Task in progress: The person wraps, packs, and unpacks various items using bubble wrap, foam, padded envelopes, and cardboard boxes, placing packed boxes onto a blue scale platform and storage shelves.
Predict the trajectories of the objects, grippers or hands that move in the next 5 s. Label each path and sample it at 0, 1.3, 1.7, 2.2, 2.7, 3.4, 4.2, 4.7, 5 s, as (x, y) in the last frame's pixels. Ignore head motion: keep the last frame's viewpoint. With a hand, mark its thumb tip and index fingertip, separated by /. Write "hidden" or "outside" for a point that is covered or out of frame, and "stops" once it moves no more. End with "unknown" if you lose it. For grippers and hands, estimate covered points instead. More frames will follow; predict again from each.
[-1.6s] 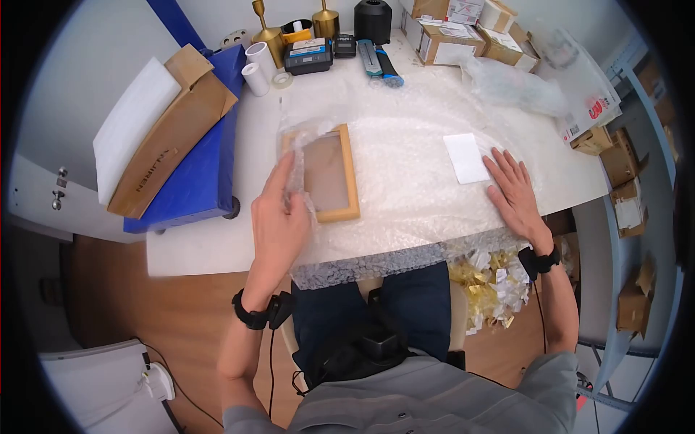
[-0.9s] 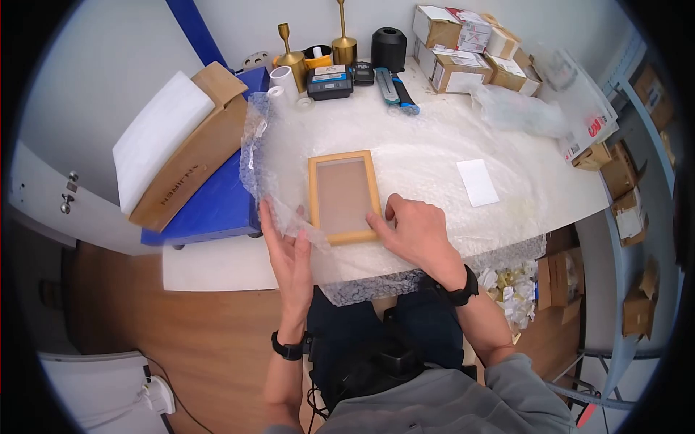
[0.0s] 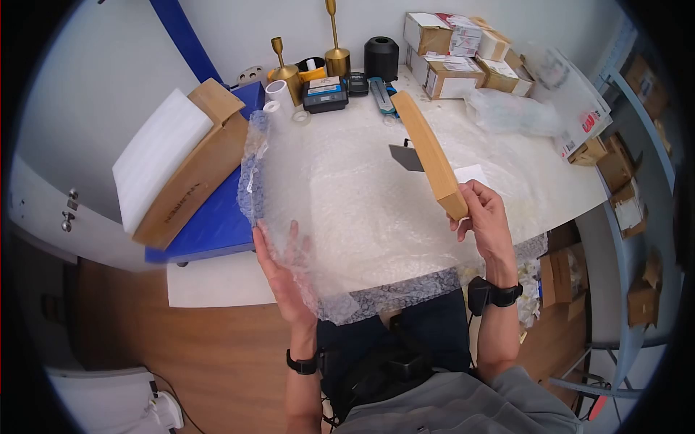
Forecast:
wooden picture frame: (429, 155) (360, 199) (359, 209) (362, 221) stops
clear bubble wrap sheet: (391, 206) hidden (405, 206) (414, 208) (440, 206) (440, 206) (440, 206) (440, 206) (446, 205)
right hand: (458, 186)/(452, 202) (394, 215)/(405, 221) (395, 219)/(407, 224) (394, 233)/(408, 239) (453, 219)/(448, 225) (377, 194)/(372, 160) (385, 282)/(400, 227) (364, 275)/(389, 226) (370, 276)/(397, 224)

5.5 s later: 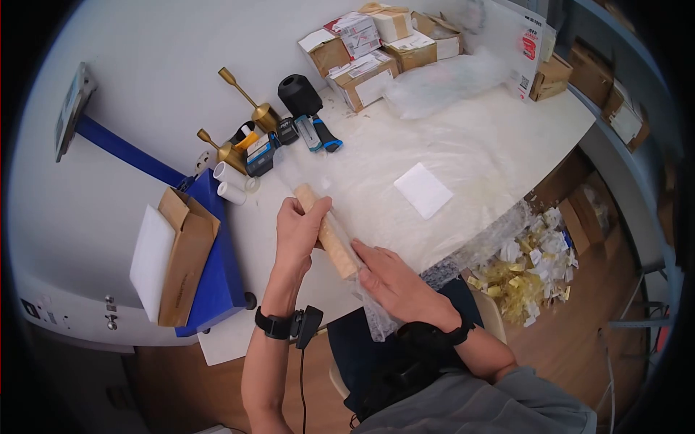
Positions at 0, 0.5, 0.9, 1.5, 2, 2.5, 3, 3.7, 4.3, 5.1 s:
wooden picture frame: (327, 232) (326, 234) (340, 223) (384, 215) (360, 243) (370, 240) (362, 244) (370, 264) stops
clear bubble wrap sheet: (404, 208) (414, 207) (414, 205) (417, 202) (377, 215) (366, 208) (349, 208) (355, 221) stops
small white paper card: (422, 190) (422, 190) (422, 190) (406, 188) (390, 187) (360, 194) (340, 201) (342, 224) stops
left hand: (326, 198)/(313, 206) (323, 202)/(310, 208) (335, 188)/(318, 203) (337, 194)/(321, 193) (315, 248)/(278, 227) (326, 230)/(319, 229) (309, 243)/(302, 251) (315, 268)/(302, 256) (362, 325)/(331, 265) (363, 312)/(361, 271)
right hand: (359, 275)/(360, 245) (348, 181)/(334, 200) (333, 163)/(321, 191) (384, 180)/(389, 153) (353, 231)/(342, 190) (410, 274)/(372, 243) (395, 220)/(387, 193) (412, 233)/(395, 189) (418, 226)/(412, 176) (391, 157)/(400, 146)

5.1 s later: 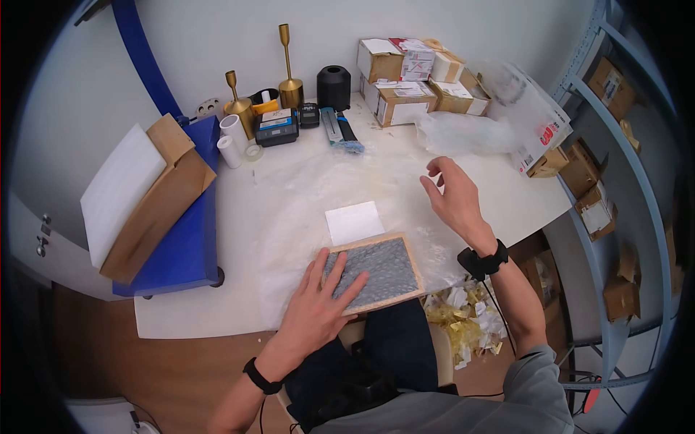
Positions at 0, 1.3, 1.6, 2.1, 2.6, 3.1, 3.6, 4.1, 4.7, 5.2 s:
wooden picture frame: (371, 272) (371, 272) (371, 272) (369, 278) (373, 281) (374, 280) (379, 281) (384, 279) (376, 285) (378, 284)
clear bubble wrap sheet: (358, 226) (358, 226) (364, 233) (361, 237) (360, 244) (360, 246) (366, 247) (379, 241) (376, 245) (380, 240)
left hand: (348, 318)/(367, 276) (343, 318)/(367, 275) (340, 322)/(367, 278) (412, 312)/(426, 264) (400, 305)/(425, 270) (299, 348)/(296, 340) (310, 323)/(308, 318) (363, 315)/(353, 305) (372, 324)/(367, 288) (358, 323)/(372, 292)
right hand: (423, 179)/(431, 173) (470, 283)/(445, 297) (449, 268)/(437, 272) (450, 266)/(444, 270) (455, 267)/(450, 273) (329, 346)/(331, 295) (325, 320)/(325, 288) (355, 280)/(364, 234) (340, 182)/(339, 190) (329, 177)/(344, 190)

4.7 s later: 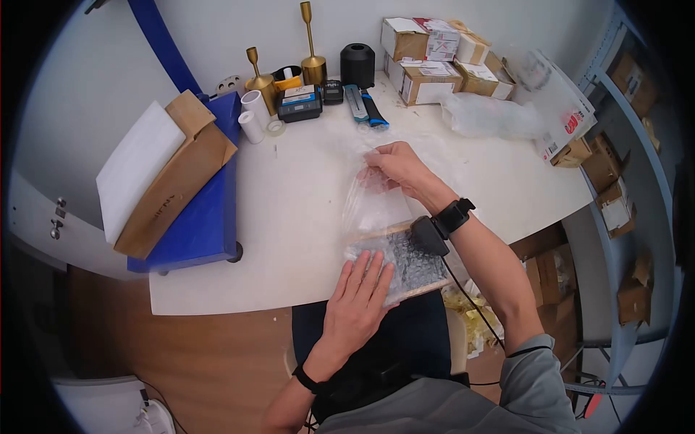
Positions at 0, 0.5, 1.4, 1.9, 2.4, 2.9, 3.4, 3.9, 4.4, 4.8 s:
wooden picture frame: (397, 264) (399, 263) (405, 261) (402, 261) (407, 270) (405, 269) (406, 269) (405, 261) (396, 260) (387, 206)
clear bubble wrap sheet: (400, 222) (404, 218) (415, 221) (420, 221) (411, 222) (406, 219) (408, 218) (413, 214) (410, 212) (414, 201)
left hand: (391, 304)/(388, 266) (377, 303)/(394, 271) (369, 289)/(390, 251) (371, 238)/(362, 181) (340, 118)/(335, 127) (336, 111)/(333, 120) (324, 94)/(313, 106) (366, 200)/(364, 196) (384, 286)/(380, 237) (368, 216)/(364, 212)
right hand: (364, 158)/(363, 166) (353, 152)/(368, 166) (441, 286)/(420, 261) (431, 278)/(399, 266) (432, 290)/(407, 282) (431, 292)/(407, 285) (433, 291)/(407, 282) (442, 277)/(409, 263) (444, 263)/(406, 237) (465, 203)/(460, 201)

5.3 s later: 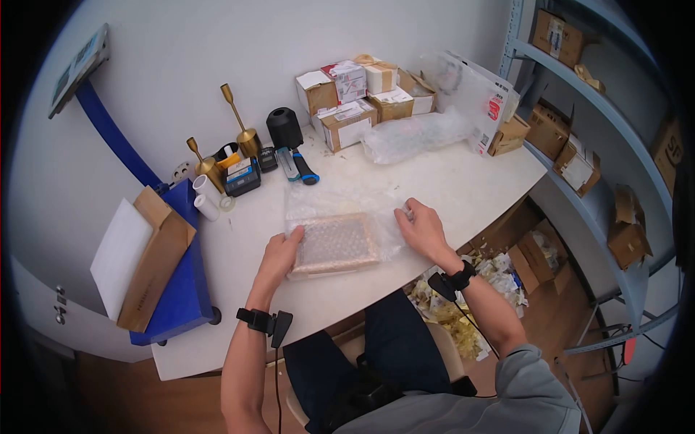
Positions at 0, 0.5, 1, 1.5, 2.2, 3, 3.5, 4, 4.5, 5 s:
wooden picture frame: (335, 242) (335, 244) (335, 244) (330, 242) (305, 223) (324, 259) (317, 258) (337, 250) (336, 238) (316, 277)
clear bubble wrap sheet: (345, 231) (344, 233) (344, 232) (336, 231) (309, 221) (323, 264) (317, 263) (339, 254) (338, 243) (320, 280)
small white paper card: hidden hidden hidden hidden (294, 206) (293, 256) (288, 261) (315, 240) (310, 236) (299, 299)
white foam sheet: (119, 255) (119, 255) (119, 255) (119, 255) (119, 255) (119, 255) (119, 255) (123, 251) (102, 247) (318, 310)
left hand: (299, 225)/(298, 247) (304, 233)/(297, 218) (300, 222)/(290, 208) (302, 221)/(294, 214) (288, 224)/(282, 218) (296, 281)/(291, 266) (295, 291)/(295, 275) (101, 282)/(84, 292) (77, 286)/(73, 276) (261, 276)/(274, 265)
right hand: (397, 212)/(405, 217) (396, 225)/(405, 202) (388, 214)/(397, 186) (362, 262)/(341, 242) (338, 180)/(332, 155) (393, 244)/(349, 228) (344, 249)/(320, 241) (359, 229)/(333, 226) (361, 211)/(332, 206) (305, 253)/(296, 252)

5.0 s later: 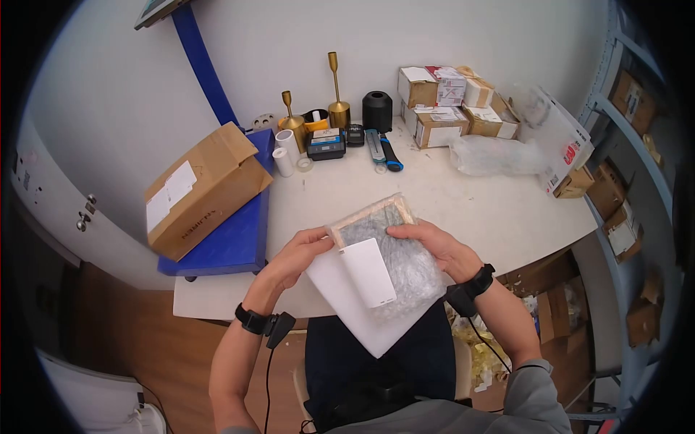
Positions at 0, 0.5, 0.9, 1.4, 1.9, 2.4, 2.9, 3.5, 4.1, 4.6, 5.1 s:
wooden picture frame: (386, 257) (384, 272) (382, 271) (411, 296) (459, 316) (468, 325) (457, 313) (425, 303) (417, 276) (422, 260) (413, 263)
clear bubble wrap sheet: (388, 261) (386, 274) (384, 273) (410, 299) (462, 318) (472, 326) (461, 314) (432, 311) (427, 290) (435, 276) (422, 265)
small white paper card: (368, 272) (365, 285) (368, 291) (391, 308) (442, 322) (456, 350) (439, 317) (411, 315) (401, 290) (406, 282) hidden
white foam sheet: (369, 291) (374, 290) (379, 279) (393, 294) (441, 311) (447, 313) (451, 308) (418, 314) (408, 300) (426, 288) (423, 273)
brown cardboard box with white labels: (206, 191) (206, 191) (206, 191) (206, 191) (201, 188) (395, 224) (392, 216) (391, 216) (389, 213) (387, 217) (374, 220)
left hand: (332, 241)/(344, 235) (338, 237)/(344, 232) (339, 246)/(340, 233) (317, 188)/(297, 159) (205, 171)/(204, 175) (388, 273)/(389, 268) (376, 284)/(384, 266) (367, 278)/(380, 265) (377, 275)/(382, 265) (376, 278)/(383, 268) (378, 284)/(384, 271)
right hand: (388, 230)/(374, 228) (374, 244)/(366, 246) (387, 247)/(406, 222) (426, 288)/(419, 266) (485, 310)/(477, 290) (497, 323)/(491, 283) (478, 311)/(486, 297) (448, 289)/(450, 268) (451, 252)/(462, 259) (445, 297)/(439, 290) (419, 266)/(422, 293)

